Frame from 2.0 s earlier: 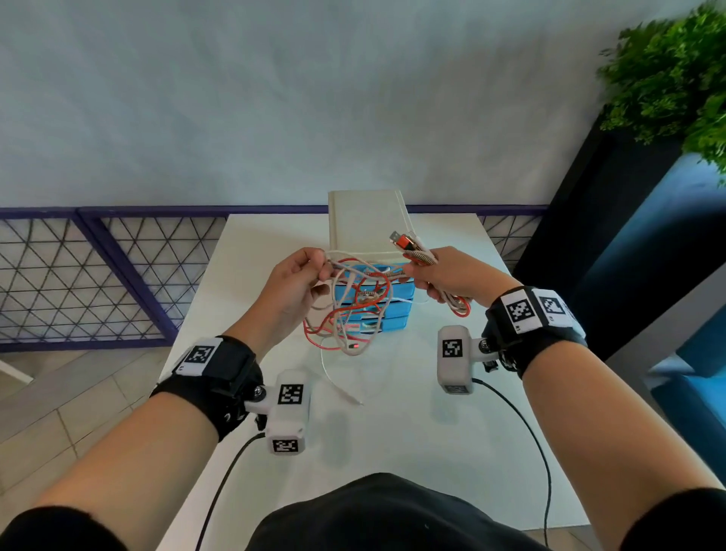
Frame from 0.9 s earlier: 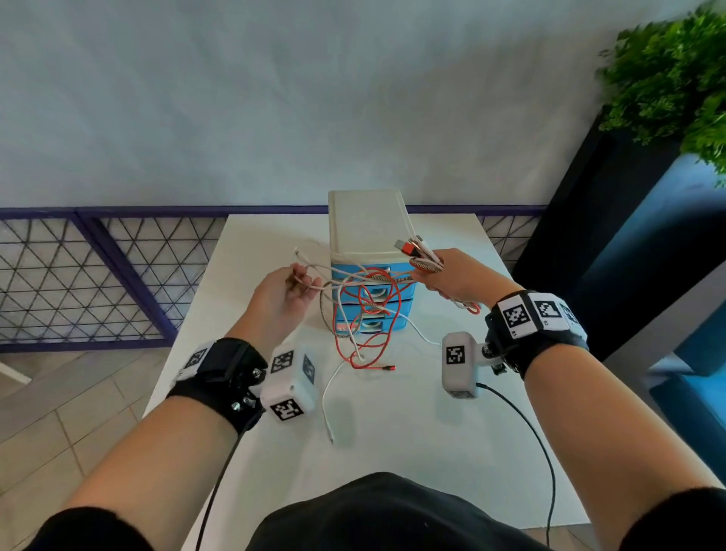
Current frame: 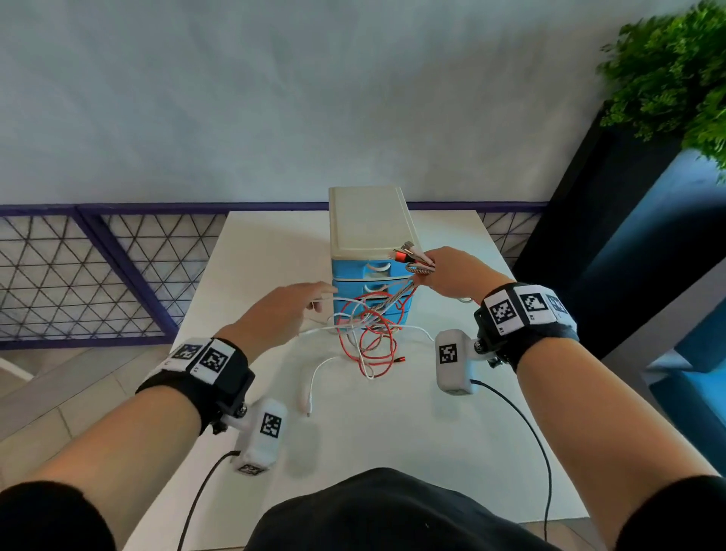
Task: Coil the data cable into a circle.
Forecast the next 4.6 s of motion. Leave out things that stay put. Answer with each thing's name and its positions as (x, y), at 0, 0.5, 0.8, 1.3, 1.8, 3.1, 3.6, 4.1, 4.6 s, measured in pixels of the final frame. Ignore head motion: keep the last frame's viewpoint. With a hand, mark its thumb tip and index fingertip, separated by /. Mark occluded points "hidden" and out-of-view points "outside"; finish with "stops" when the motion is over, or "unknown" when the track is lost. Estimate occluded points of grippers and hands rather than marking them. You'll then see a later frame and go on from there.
bunch of red and white data cables: (386, 304) (381, 304) (384, 309) (393, 309) (394, 292) (398, 283) (402, 277) (408, 277) (402, 276)
left hand: (292, 309)/(334, 291) (343, 301)/(333, 309) (287, 315)/(286, 333) (275, 328)/(267, 339) (402, 296)/(402, 298) (387, 267)/(379, 281) (397, 295)/(392, 299) (350, 316)/(358, 316) (354, 307)/(345, 303)
right hand: (413, 276)/(423, 278) (402, 279)/(407, 278) (434, 272)/(446, 278) (420, 276)/(435, 287) (396, 284)/(402, 291) (396, 222)/(368, 265) (395, 223)/(396, 242) (438, 196)/(435, 222) (426, 194)/(424, 219)

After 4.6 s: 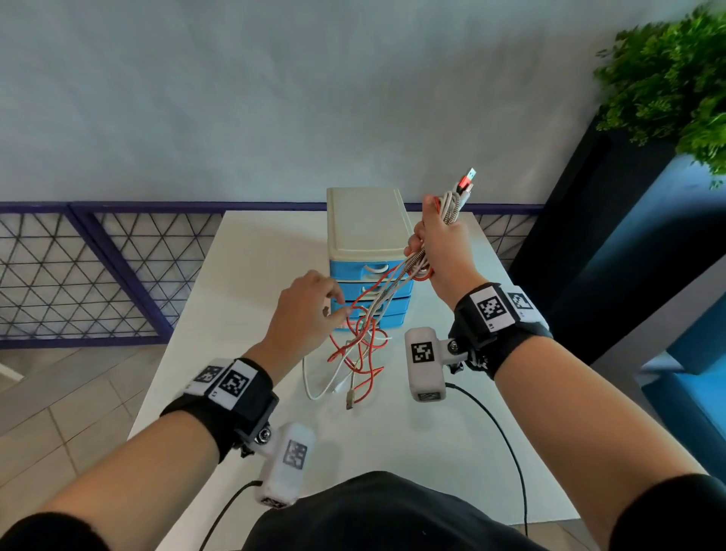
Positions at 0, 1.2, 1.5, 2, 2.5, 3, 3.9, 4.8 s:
bunch of red and white data cables: (400, 278) (416, 258) (413, 273) (411, 262) (412, 268) (399, 277) (394, 308) (409, 265)
left hand: (352, 309)/(342, 305) (246, 363)/(249, 367) (311, 286)/(315, 282) (387, 287)/(385, 321) (368, 284)/(368, 313) (371, 274)/(374, 278) (375, 309)/(356, 321) (319, 300)/(320, 300)
right hand: (425, 196)/(423, 221) (492, 179)/(483, 198) (426, 195)/(427, 217) (435, 186)/(430, 219) (447, 184)/(443, 208) (370, 247)/(368, 265) (375, 318)/(375, 321) (421, 255)/(406, 253)

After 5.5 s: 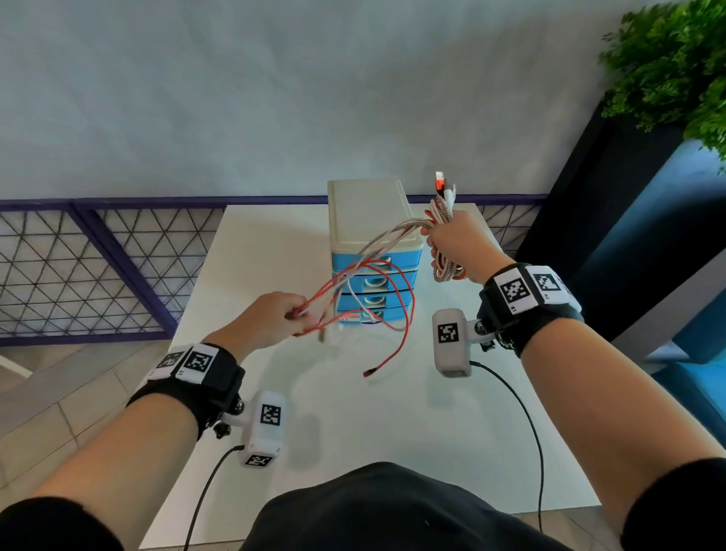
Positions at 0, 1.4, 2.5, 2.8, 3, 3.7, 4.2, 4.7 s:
bunch of red and white data cables: (408, 244) (407, 251) (428, 242) (426, 241) (419, 244) (430, 237) (430, 242) (425, 245)
left hand: (314, 315)/(299, 327) (328, 303)/(330, 288) (246, 342)/(243, 353) (242, 347)/(241, 347) (314, 298)/(317, 275) (287, 337)/(281, 351) (268, 353)/(265, 358) (333, 293)/(339, 306)
right hand: (431, 230)/(427, 235) (407, 246)/(395, 255) (441, 228)/(437, 240) (433, 230)/(426, 240) (420, 230)/(409, 240) (435, 224)/(425, 232) (430, 231)/(424, 238) (424, 235)/(414, 246)

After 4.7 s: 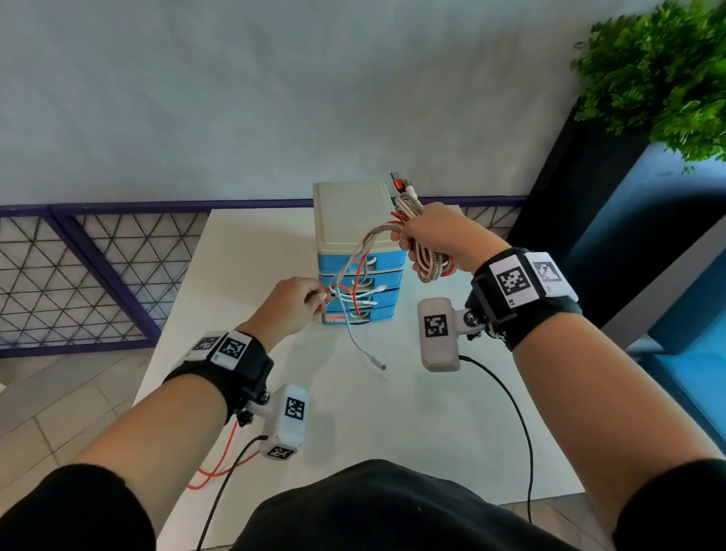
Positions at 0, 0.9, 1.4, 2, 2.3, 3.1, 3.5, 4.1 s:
bunch of red and white data cables: (408, 244) (403, 262) (397, 256) (404, 252) (409, 253) (408, 251) stops
left hand: (319, 293)/(326, 306) (284, 320)/(291, 334) (332, 303)/(331, 301) (333, 289)/(330, 297) (336, 280)/(337, 287) (338, 292)/(328, 315) (310, 324)/(330, 316) (331, 310)/(327, 311)
right hand: (408, 234)/(398, 244) (403, 262)/(395, 270) (393, 252)/(383, 260) (403, 246)/(411, 256) (416, 247)/(421, 255) (412, 244)/(412, 247) (412, 246)/(411, 250) (406, 245)/(399, 247)

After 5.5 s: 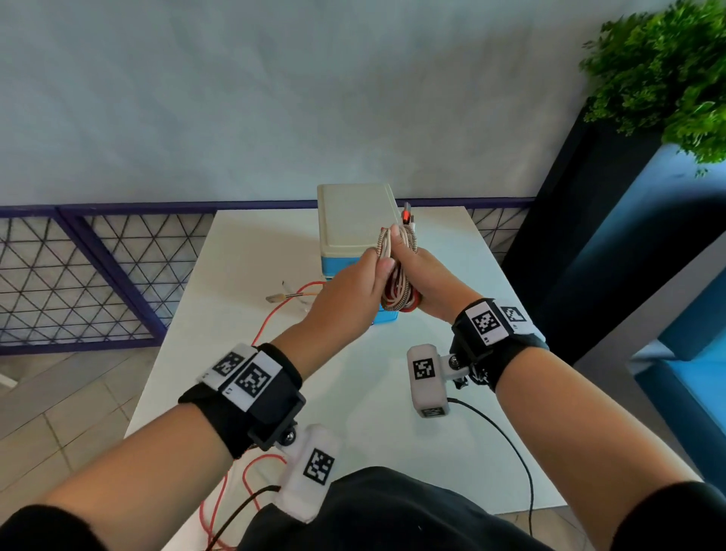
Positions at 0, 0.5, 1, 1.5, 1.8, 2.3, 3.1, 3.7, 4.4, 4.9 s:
bunch of red and white data cables: (396, 273) (395, 249) (404, 257) (431, 260) (399, 282) (386, 299) (396, 280) (411, 266) (397, 285) (408, 288)
left hand: (393, 255)/(386, 268) (385, 282)/(384, 251) (406, 294)/(388, 325) (359, 304)/(356, 329) (362, 286)/(350, 288) (378, 304)/(358, 252) (369, 261)/(373, 274) (390, 280)/(382, 303) (364, 265)/(361, 266) (345, 287)/(355, 288)
right hand: (388, 225)/(369, 265) (364, 246)/(372, 258) (399, 210)/(396, 232) (412, 213)/(423, 234) (367, 250)/(373, 266) (349, 291)/(362, 305) (382, 233)/(376, 268) (397, 234)/(401, 239) (365, 275)/(361, 279) (380, 261)/(389, 281)

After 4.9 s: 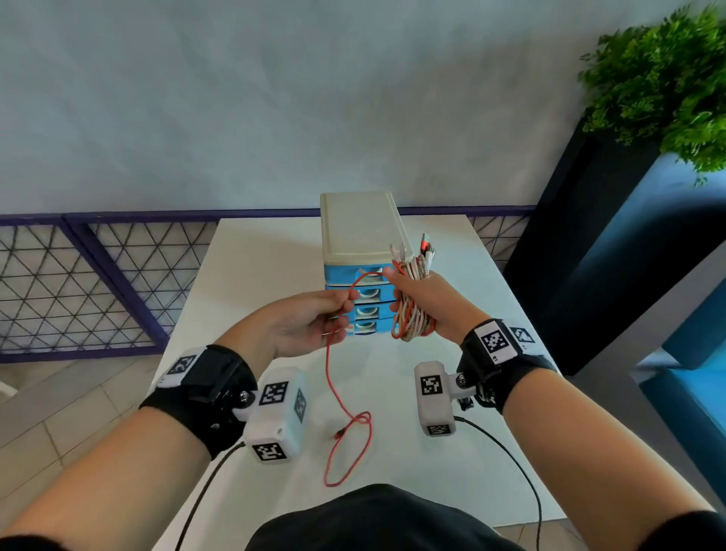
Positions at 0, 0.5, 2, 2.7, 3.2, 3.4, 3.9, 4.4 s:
bunch of red and white data cables: (411, 295) (388, 301) (416, 303) (393, 299) (406, 290) (400, 296) (410, 299) (391, 294)
left hand: (348, 294)/(358, 296) (381, 306)/(374, 326) (341, 308)/(351, 319) (386, 313)/(382, 333) (338, 315)/(341, 330) (345, 298)/(342, 306) (333, 293)/(343, 307) (392, 299)/(389, 314)
right hand: (383, 269)/(392, 289) (366, 292)/(370, 296) (394, 283)/(402, 293) (372, 298)/(374, 294) (386, 280)/(385, 279) (376, 291)/(372, 292) (386, 282)/(395, 286) (362, 284)/(373, 287)

